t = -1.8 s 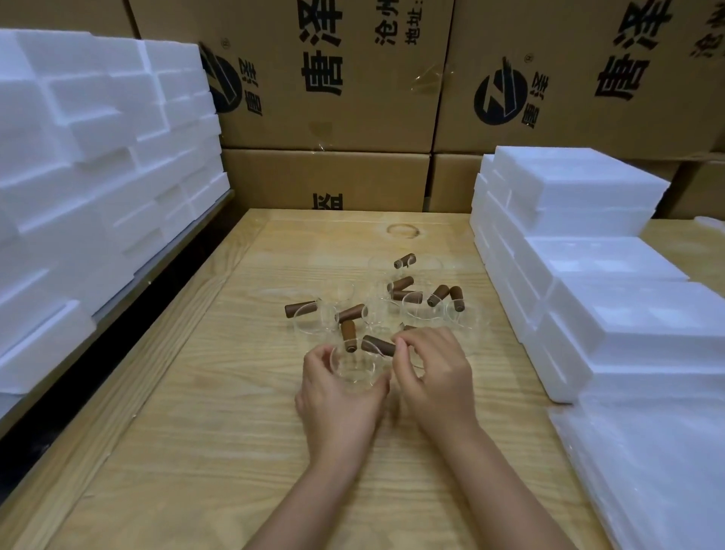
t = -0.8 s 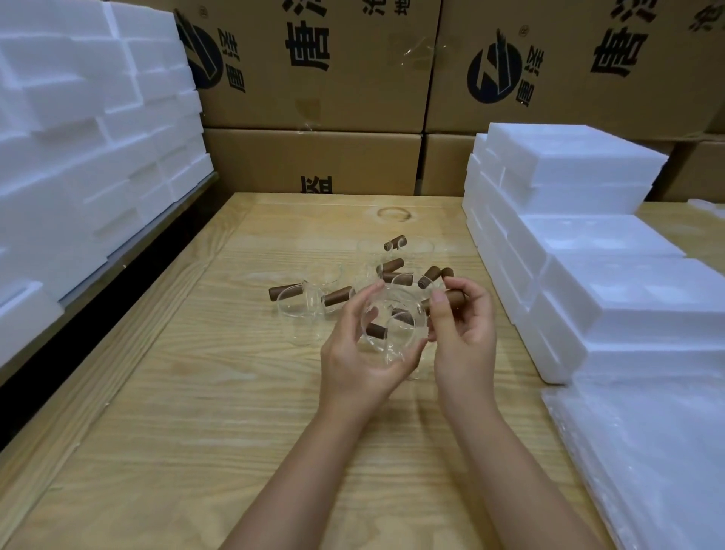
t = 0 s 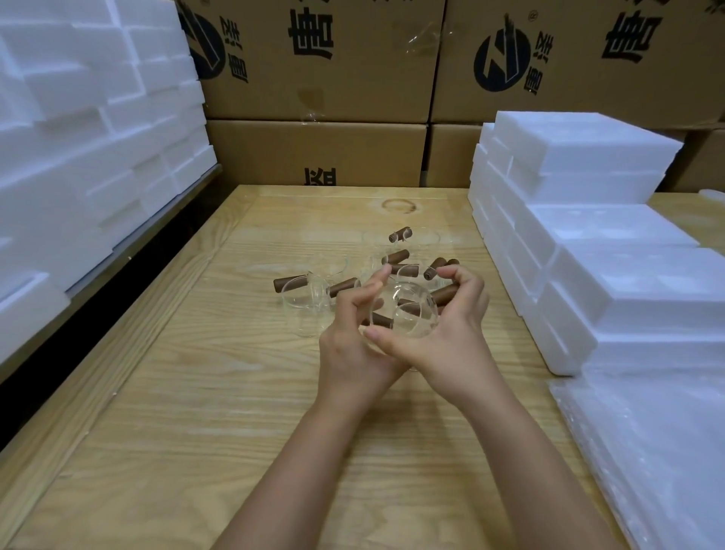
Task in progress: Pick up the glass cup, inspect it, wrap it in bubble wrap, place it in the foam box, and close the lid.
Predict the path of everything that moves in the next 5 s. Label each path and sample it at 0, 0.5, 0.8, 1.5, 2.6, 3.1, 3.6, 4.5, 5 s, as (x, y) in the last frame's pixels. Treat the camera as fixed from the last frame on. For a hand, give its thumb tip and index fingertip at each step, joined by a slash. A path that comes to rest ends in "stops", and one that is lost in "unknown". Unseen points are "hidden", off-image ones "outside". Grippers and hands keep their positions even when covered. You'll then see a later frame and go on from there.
glass cup with wooden handle: (402, 312) (386, 309) (394, 313) (386, 303) (396, 310) (405, 308) (379, 299) (402, 307) (381, 297)
left hand: (424, 334)/(385, 292) (418, 326)/(369, 283) (426, 334)/(378, 283) (423, 325)/(375, 272) (425, 327)/(383, 261) (409, 322)/(381, 269) (408, 315)/(361, 269) (407, 324)/(376, 274) (413, 319)/(359, 255)
right hand: (364, 334)/(433, 268) (400, 312)/(415, 293) (414, 285)/(426, 297) (414, 280)/(424, 257) (426, 267)/(434, 269) (367, 313)/(422, 275) (375, 331)/(395, 274) (372, 311)/(422, 289) (371, 320)/(403, 270)

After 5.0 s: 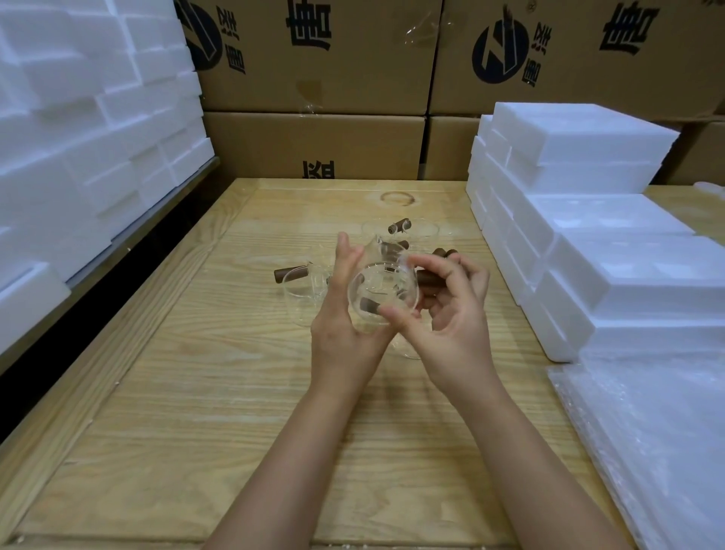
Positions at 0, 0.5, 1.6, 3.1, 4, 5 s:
glass cup with wooden handle: (383, 284) (389, 272) (400, 263) (407, 262) (405, 266) (386, 272)
left hand: (414, 306)/(361, 242) (427, 316)/(350, 239) (389, 296)/(357, 251) (403, 289)/(388, 270) (405, 293)/(396, 272) (400, 289)/(371, 256)
right hand: (373, 306)/(404, 256) (440, 276)/(420, 258) (409, 276)/(416, 244) (447, 265)/(407, 258) (438, 264)/(408, 248) (417, 279)/(418, 240)

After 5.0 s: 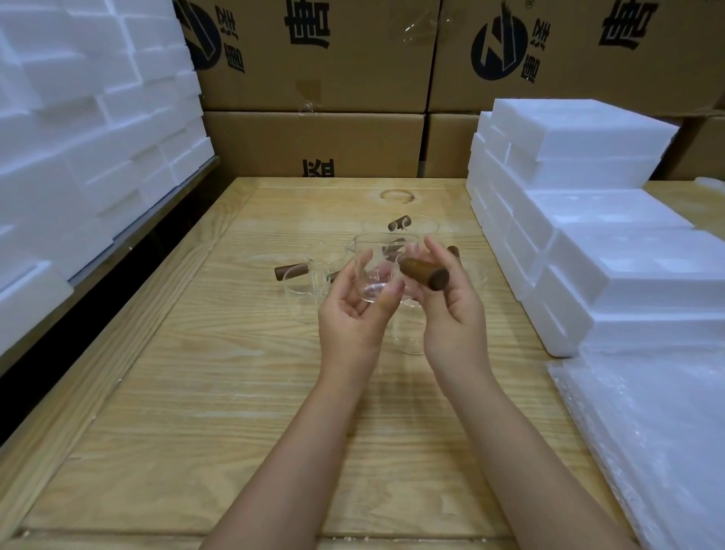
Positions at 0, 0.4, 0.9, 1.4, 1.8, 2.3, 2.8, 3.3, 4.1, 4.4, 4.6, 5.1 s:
glass cup with wooden handle: (385, 268) (380, 269) (402, 285) (395, 277) (381, 274) (370, 269) (373, 273) (392, 272) (403, 285) (408, 281) (409, 286) (370, 294)
left hand: (399, 284)/(371, 252) (404, 286)/(365, 247) (435, 309)/(372, 260) (421, 294)/(395, 275) (398, 285)/(388, 267) (407, 287)/(347, 252) (392, 281)/(352, 259) (408, 292)/(377, 247) (426, 323)/(393, 255) (422, 320)/(395, 252) (422, 323)/(394, 255) (395, 314)/(359, 267)
right hand: (417, 274)/(417, 235) (417, 281)/(420, 261) (478, 256)/(448, 296) (414, 272)/(431, 261) (405, 278)/(396, 250) (410, 276)/(412, 265) (424, 263)/(415, 268) (445, 263)/(435, 260) (457, 277)/(448, 273) (458, 272)/(449, 268) (457, 280)/(451, 274) (412, 295)/(430, 251)

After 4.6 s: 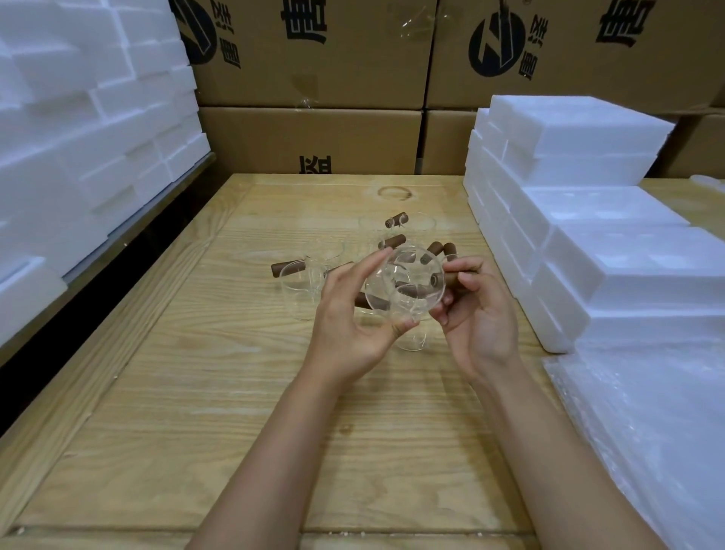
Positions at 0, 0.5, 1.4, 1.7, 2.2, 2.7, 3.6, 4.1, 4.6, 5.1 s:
glass cup with wooden handle: (406, 282) (366, 291) (393, 319) (392, 331) (404, 341) (402, 344) (402, 344) (404, 339) (414, 359) (403, 250)
bubble wrap bag: (650, 442) (650, 442) (650, 442) (650, 442) (651, 435) (596, 402) (395, 278) (351, 249) (369, 262) (396, 259)
left hand: (418, 319)/(391, 252) (392, 310)/(356, 263) (414, 347)/(392, 305) (414, 362)/(390, 319) (422, 374)/(394, 326) (413, 338)/(388, 286) (383, 281)/(372, 243) (290, 212)/(285, 205) (337, 225)/(331, 221) (390, 223)/(387, 215)
right hand: (454, 276)/(447, 270) (409, 291)/(427, 247) (453, 271)/(428, 269) (497, 266)/(474, 259) (635, 421)/(679, 427) (607, 334)/(593, 329) (434, 290)/(423, 299) (416, 338)/(432, 329) (441, 341)/(436, 341) (454, 265)/(443, 258)

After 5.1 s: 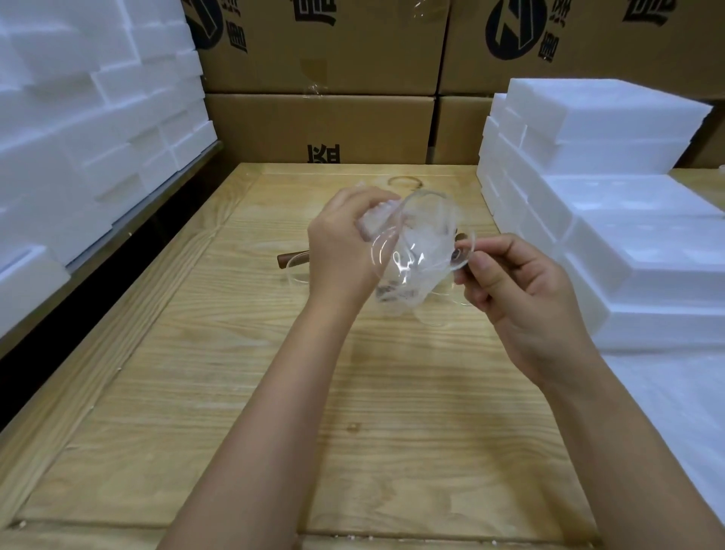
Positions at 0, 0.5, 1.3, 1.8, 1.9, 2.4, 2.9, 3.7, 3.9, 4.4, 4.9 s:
glass cup with wooden handle: (417, 240) (440, 239) (453, 242) (470, 228) (472, 230) (458, 241) (464, 241) (443, 233) (432, 238) (426, 251) (437, 266)
bubble wrap bag: (410, 249) (430, 240) (442, 234) (444, 239) (443, 242) (430, 247) (453, 252) (457, 238) (444, 240) (474, 231) (485, 234)
left hand: (402, 212)/(399, 203) (406, 196)/(418, 187) (448, 203)/(472, 193) (372, 179)/(302, 130) (393, 218)/(356, 181) (396, 216)/(400, 236) (428, 250)/(436, 219) (470, 222)/(450, 214) (454, 216)/(440, 210) (438, 241)/(422, 219) (430, 266)/(414, 237)
right hand: (473, 257)/(460, 249) (487, 246)/(492, 238) (510, 233)/(512, 230) (532, 233)/(516, 235) (529, 232)/(509, 236) (528, 227)/(504, 236) (519, 239)/(502, 236) (453, 261)/(431, 250) (460, 249)/(423, 267) (552, 224)/(558, 210) (467, 255)/(469, 252)

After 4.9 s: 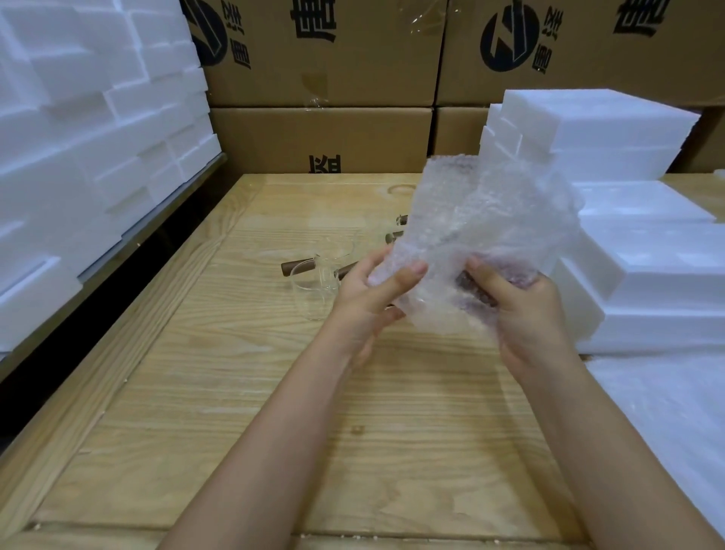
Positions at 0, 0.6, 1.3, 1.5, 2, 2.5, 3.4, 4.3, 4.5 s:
glass cup with wooden handle: (436, 272) (402, 300) (403, 330) (406, 340) (413, 331) (427, 319) (426, 329) (419, 318) (417, 302)
bubble wrap bag: (481, 240) (440, 270) (409, 330) (410, 343) (424, 334) (429, 321) (428, 331) (426, 318) (425, 302)
left hand: (429, 272)/(414, 244) (403, 267)/(413, 266) (394, 311)/(407, 299) (393, 308)/(412, 280) (395, 320)/(416, 275) (426, 333)/(435, 278) (424, 317)/(431, 290) (434, 341)/(420, 276) (423, 323)/(409, 270)
right hand: (465, 261)/(468, 258) (466, 253)/(454, 278) (415, 304)/(417, 298) (408, 322)/(410, 285) (423, 317)/(414, 280) (440, 314)/(428, 275) (436, 319)/(423, 299) (429, 303)/(428, 291) (424, 286)/(428, 280)

